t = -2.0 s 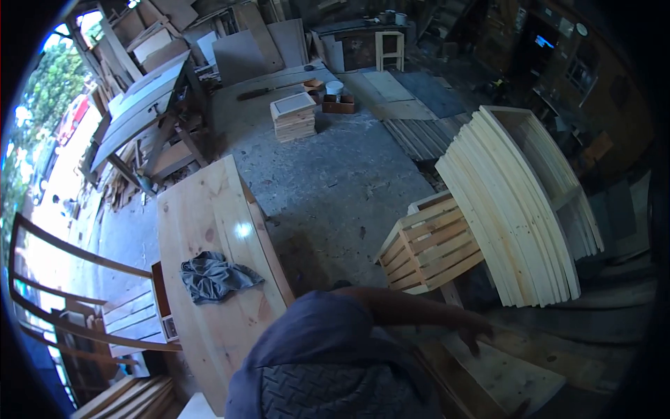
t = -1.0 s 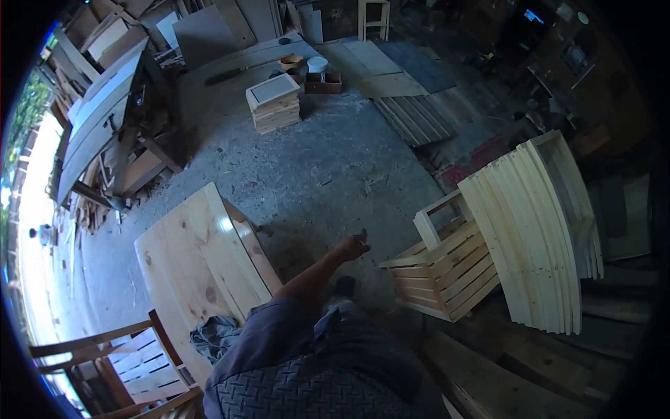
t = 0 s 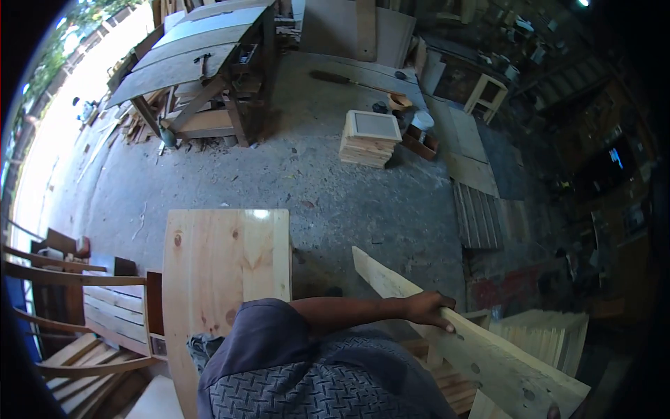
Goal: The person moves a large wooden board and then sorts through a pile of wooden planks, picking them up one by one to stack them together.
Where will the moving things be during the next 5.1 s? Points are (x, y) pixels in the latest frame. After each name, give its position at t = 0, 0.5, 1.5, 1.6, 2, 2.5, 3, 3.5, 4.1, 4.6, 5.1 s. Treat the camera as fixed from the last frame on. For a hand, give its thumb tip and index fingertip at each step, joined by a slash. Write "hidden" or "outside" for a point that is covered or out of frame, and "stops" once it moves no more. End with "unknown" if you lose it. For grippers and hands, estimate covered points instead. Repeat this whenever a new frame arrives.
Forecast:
long pale knotty board: (471, 346) (455, 220) (377, 114) (376, 108) (364, 70) (340, 77) (329, 96) (328, 106) (319, 112) (319, 112) (307, 113)
left hand: (450, 331)/(444, 315) (443, 189)/(429, 188) (365, 68)/(362, 76) (364, 64)/(361, 73) (301, 34)/(297, 30) (246, 42)/(233, 45) (264, 29)/(251, 33) (244, 47)/(231, 50) stops
right hand: (557, 406)/(575, 392) (554, 186)/(560, 177) (387, 46)/(401, 45) (385, 40)/(398, 39) (379, 31)/(390, 31) (356, 37)/(365, 38) (354, 54)/(361, 59) (354, 65)/(361, 70) (351, 83)/(355, 86) (336, 91)/(342, 92) (314, 108)/(315, 101)

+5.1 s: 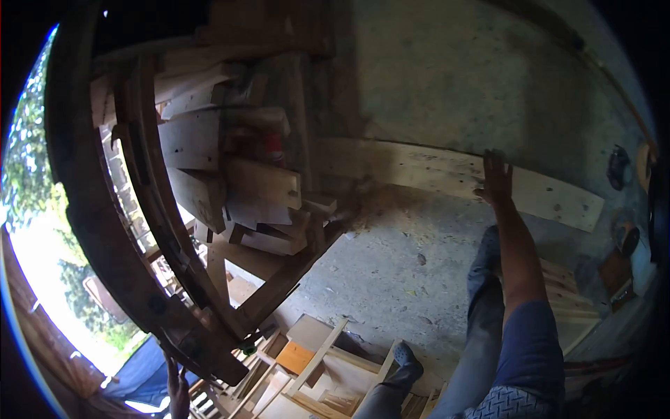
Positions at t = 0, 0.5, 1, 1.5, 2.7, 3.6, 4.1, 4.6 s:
long pale knotty board: (461, 176) (436, 182) (475, 213) hidden (41, 141) (49, 114) (38, 144) hidden
left hand: (179, 375)/(166, 352) (184, 380)/(161, 348) (176, 394)/(156, 353) unknown
right hand: (478, 193)/(487, 155) (487, 194)/(486, 178) (600, 323)/(616, 307) unknown

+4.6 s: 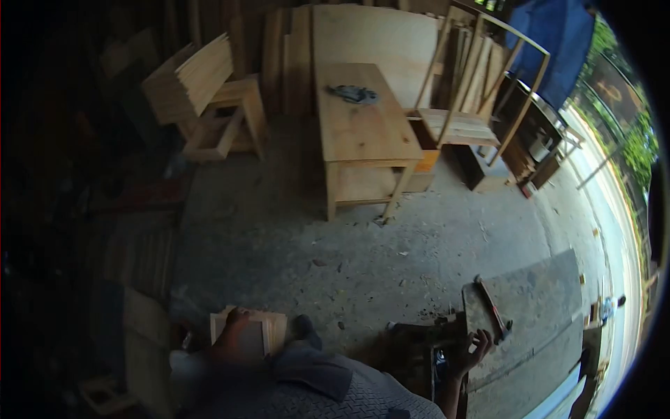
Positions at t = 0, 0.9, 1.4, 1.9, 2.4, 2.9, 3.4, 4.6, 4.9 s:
light pine plank with nail holes: hidden (274, 60) (274, 60) (274, 60) (274, 60) (269, 18) (257, 16) stops
left hand: (252, 315)/(245, 311) (229, 225)/(226, 230) (230, 156)/(230, 162) (261, 55)/(260, 57) (272, 28)/(269, 27) (275, 9)/(274, 7) (255, 7)/(253, 10) (277, 11)/(275, 7) (265, 12)/(262, 8)
right hand: (472, 338)/(477, 335) (303, 166)/(307, 171) (283, 93)/(286, 95) (302, 65)/(305, 69) (315, 46)/(317, 48) (303, 46)/(304, 48) (303, 51)/(306, 54) stops

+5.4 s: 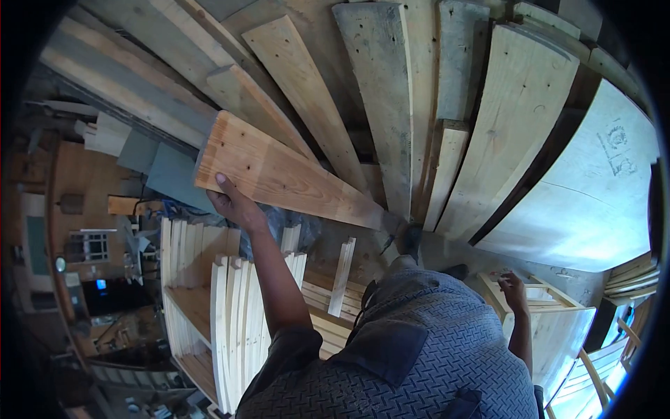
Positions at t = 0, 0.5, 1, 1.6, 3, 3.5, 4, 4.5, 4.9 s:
reddish pine plank with nail holes: (288, 180) (299, 183) (328, 167) (323, 114) (332, 104) stops
wide weathered grey plank: (383, 105) (383, 105) (383, 105) (383, 105) (323, 200) (329, 199) (406, 197) (549, 383) (506, 376)
left hand: (219, 176)/(220, 172) (213, 193)/(223, 164) (279, 92)/(294, 109) (286, 15)/(286, 24) (198, 197)/(257, 188) (204, 205)/(274, 196) unknown
right hand: (501, 280)/(503, 277) (503, 284)/(505, 282) (504, 285)/(506, 283) (491, 297)/(493, 296) (490, 295)/(493, 293) (481, 273)/(485, 267) (459, 280)/(484, 239) (534, 418)/(543, 413) outside

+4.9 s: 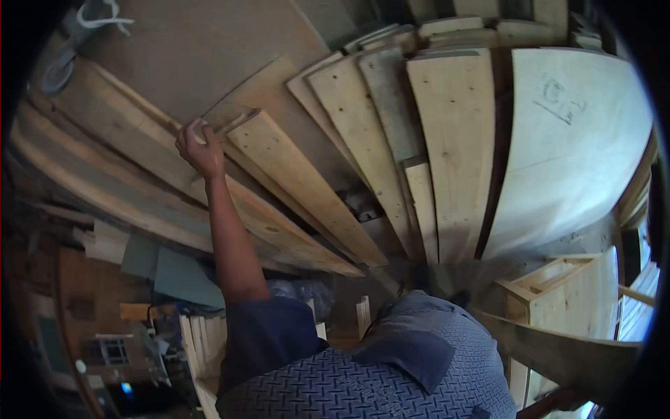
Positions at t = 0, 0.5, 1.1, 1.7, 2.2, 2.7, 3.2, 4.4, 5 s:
pine plank with a round dark knot: (272, 230) (271, 224) (270, 236) (315, 196) (301, 185) stops
short narrow wooden batten: (424, 209) (424, 209) (424, 209) (424, 209) (426, 211) (397, 236) (317, 246) (277, 242) (277, 242)
narrow grey-faced plank: (396, 110) (396, 110) (396, 110) (396, 110) (396, 110) (396, 110) (396, 110) (396, 110) (381, 168)
left hand: (202, 124)/(196, 121) (207, 171)/(207, 171) (181, 178)/(195, 186) (281, 108)/(279, 106) (417, 181)/(415, 160) (371, 224)/(366, 206) (280, 236)/(274, 220) (338, 143)/(330, 125) (330, 101)/(318, 98)

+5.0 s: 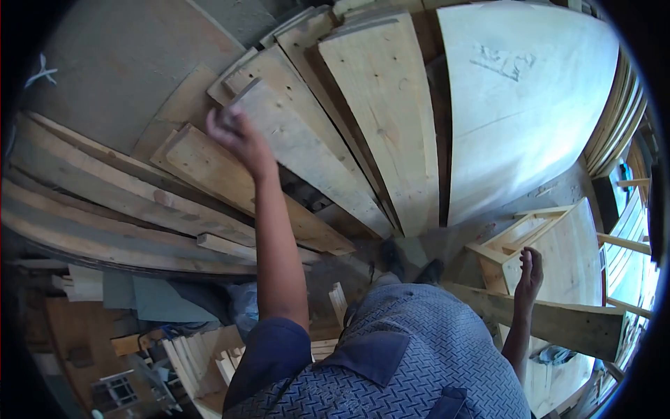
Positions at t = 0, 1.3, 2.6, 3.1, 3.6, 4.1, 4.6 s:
narrow grey-faced plank: (309, 162) (438, 312) (474, 222) (575, 331) (556, 368) (562, 368) (548, 317)
left hand: (237, 107)/(229, 105) outside/(376, 413) unknown
right hand: (529, 254)/(524, 249) (512, 259)/(508, 258) (500, 272)/(495, 257) (561, 353)/(559, 337) (544, 383)/(552, 365) (550, 387)/(559, 370) (537, 343)/(540, 337)

